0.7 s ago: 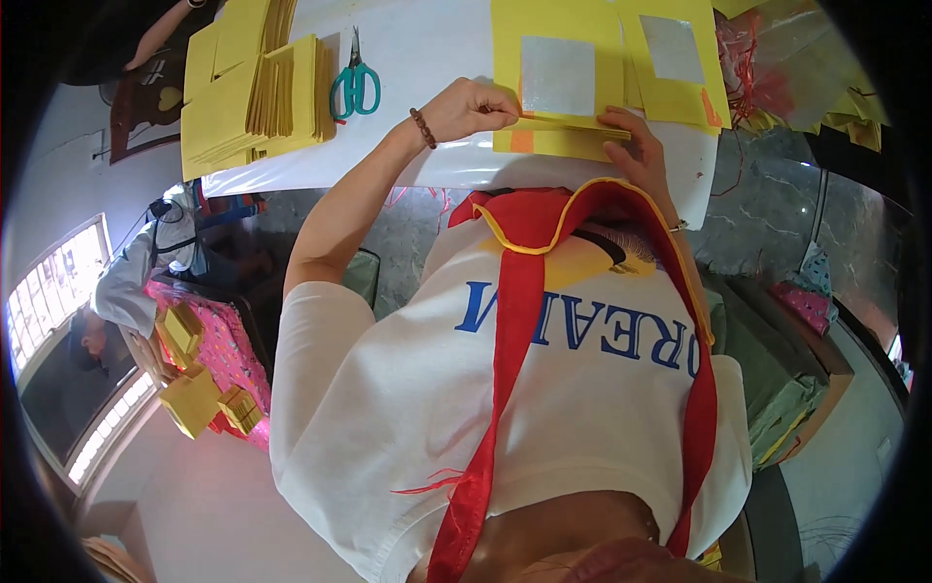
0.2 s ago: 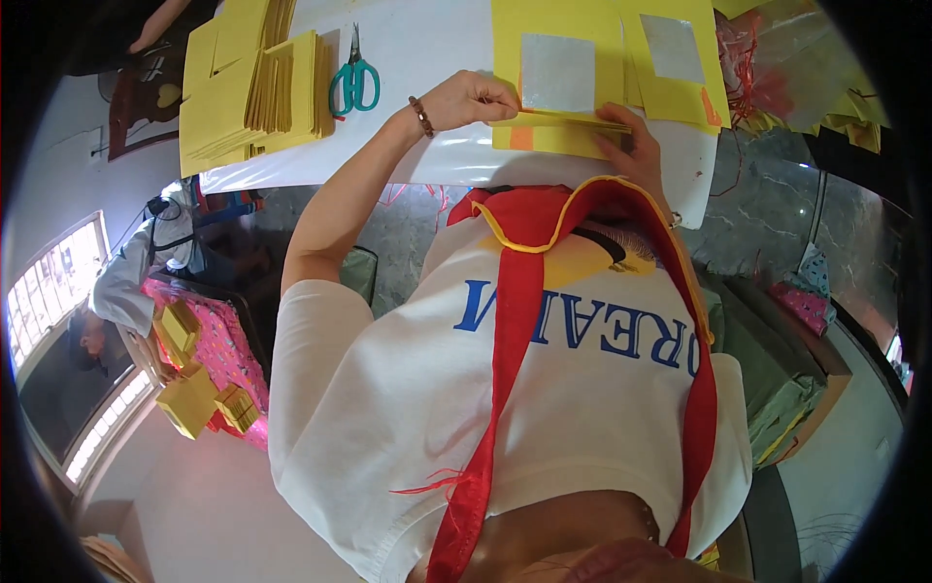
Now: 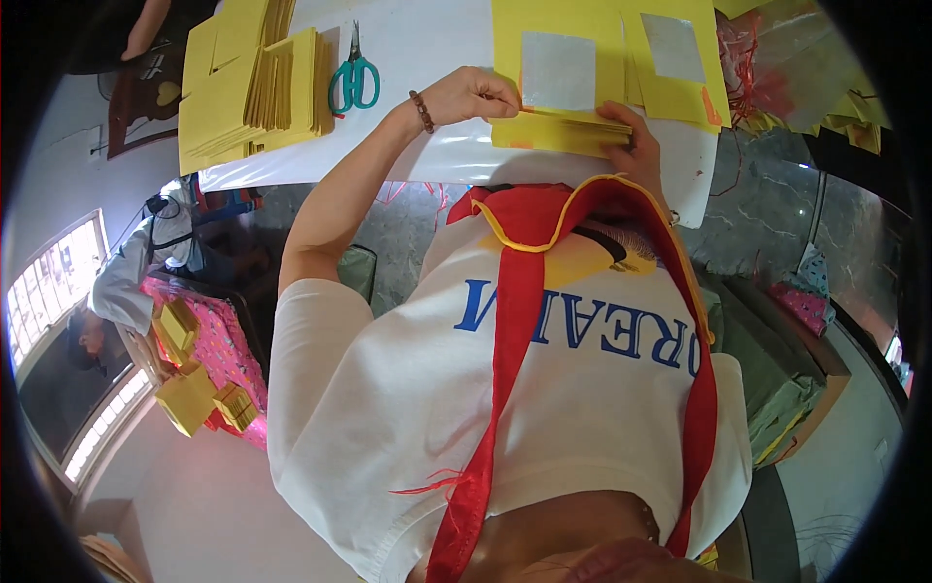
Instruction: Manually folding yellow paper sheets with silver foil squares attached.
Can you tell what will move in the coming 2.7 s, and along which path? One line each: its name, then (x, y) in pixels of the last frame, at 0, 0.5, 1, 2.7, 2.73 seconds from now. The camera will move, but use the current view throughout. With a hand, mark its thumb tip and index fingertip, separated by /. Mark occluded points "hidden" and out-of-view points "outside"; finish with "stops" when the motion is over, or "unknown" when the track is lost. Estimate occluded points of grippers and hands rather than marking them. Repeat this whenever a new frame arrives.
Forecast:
left hand: (512, 112)/(512, 117) (512, 109)/(511, 116) (509, 108)/(513, 114) (496, 74)/(482, 93) (496, 73)/(482, 91)
right hand: (599, 138)/(606, 108) (600, 140)/(605, 106) (600, 140)/(606, 105) (592, 104)/(602, 80) (592, 102)/(601, 79)

